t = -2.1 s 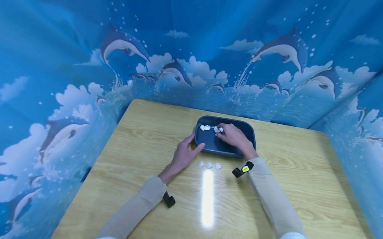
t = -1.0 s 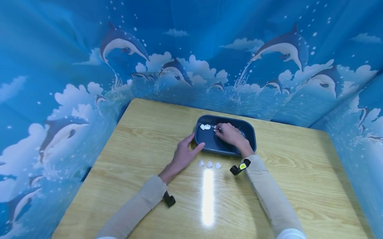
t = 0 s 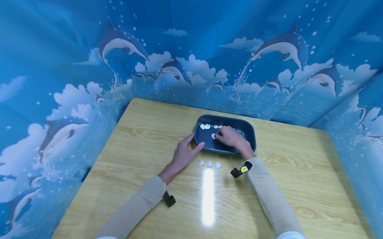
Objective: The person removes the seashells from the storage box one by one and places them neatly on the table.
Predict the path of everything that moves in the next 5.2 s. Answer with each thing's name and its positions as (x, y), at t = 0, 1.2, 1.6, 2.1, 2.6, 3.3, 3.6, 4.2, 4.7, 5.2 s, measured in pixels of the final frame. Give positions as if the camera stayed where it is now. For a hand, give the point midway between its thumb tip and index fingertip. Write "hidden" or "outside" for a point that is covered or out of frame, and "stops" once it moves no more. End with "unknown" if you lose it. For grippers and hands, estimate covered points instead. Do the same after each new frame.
white seashell: (213, 136) (213, 138) (214, 139) (215, 139) (218, 140) (224, 142) (225, 146) (228, 155) (227, 164) (226, 167)
right hand: (217, 138) (213, 138) (213, 139) (214, 140) (219, 141) (225, 143) (226, 147) (228, 157) (228, 165) (227, 168)

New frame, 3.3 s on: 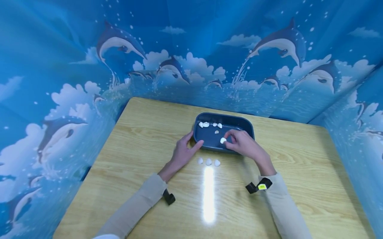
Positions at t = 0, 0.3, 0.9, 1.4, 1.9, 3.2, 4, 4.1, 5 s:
white seashell: (223, 140) (224, 144) (226, 153) (226, 161) stops
right hand: (224, 141) (225, 145) (227, 155) (227, 163) (226, 166) (224, 164) (222, 149) (222, 146) (214, 134)

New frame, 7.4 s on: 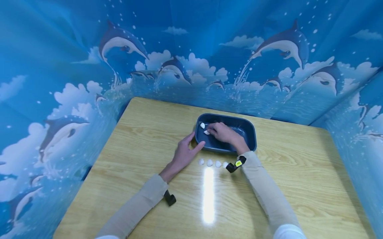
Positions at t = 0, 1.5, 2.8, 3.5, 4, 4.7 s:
white seashell: (207, 132) (209, 135) (210, 139) (213, 139) (214, 142) (211, 155)
right hand: (207, 130) (209, 134) (210, 139) (213, 139) (215, 143) (212, 157)

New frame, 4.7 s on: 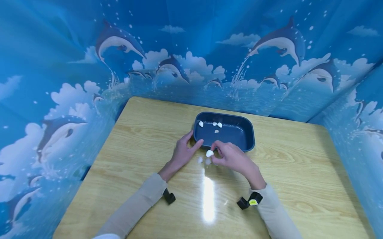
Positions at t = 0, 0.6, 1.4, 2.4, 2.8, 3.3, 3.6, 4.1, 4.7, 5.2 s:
white seashell: (209, 153) (203, 167) (200, 170) stops
right hand: (211, 155) (203, 168) (200, 171) (205, 162) (210, 151) (211, 137) (208, 133) (206, 127) (201, 125) (201, 125)

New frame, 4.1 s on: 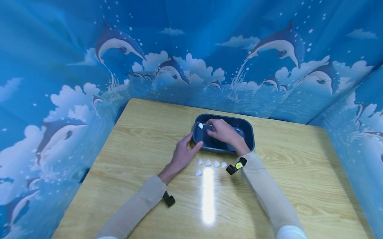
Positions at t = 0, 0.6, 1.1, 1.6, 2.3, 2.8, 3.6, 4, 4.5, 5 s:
white seashell: (200, 125) (200, 125) (201, 126) (202, 127) (206, 133) (208, 134) (210, 135) (209, 136) stops
right hand: (205, 128) (201, 127) (200, 126) (200, 127) (207, 135) (212, 137) (209, 134) (209, 136) (209, 138) (209, 140)

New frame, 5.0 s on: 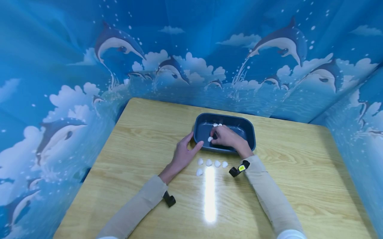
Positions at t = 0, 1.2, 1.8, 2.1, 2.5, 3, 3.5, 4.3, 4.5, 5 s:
white seashell: (210, 139) (216, 139) (216, 142) (216, 147) (216, 153) (213, 161) (210, 170) (209, 174) stops
right hand: (210, 140) (216, 140) (217, 143) (217, 148) (217, 155) (214, 163) (210, 172) (208, 175) (208, 173) (220, 153)

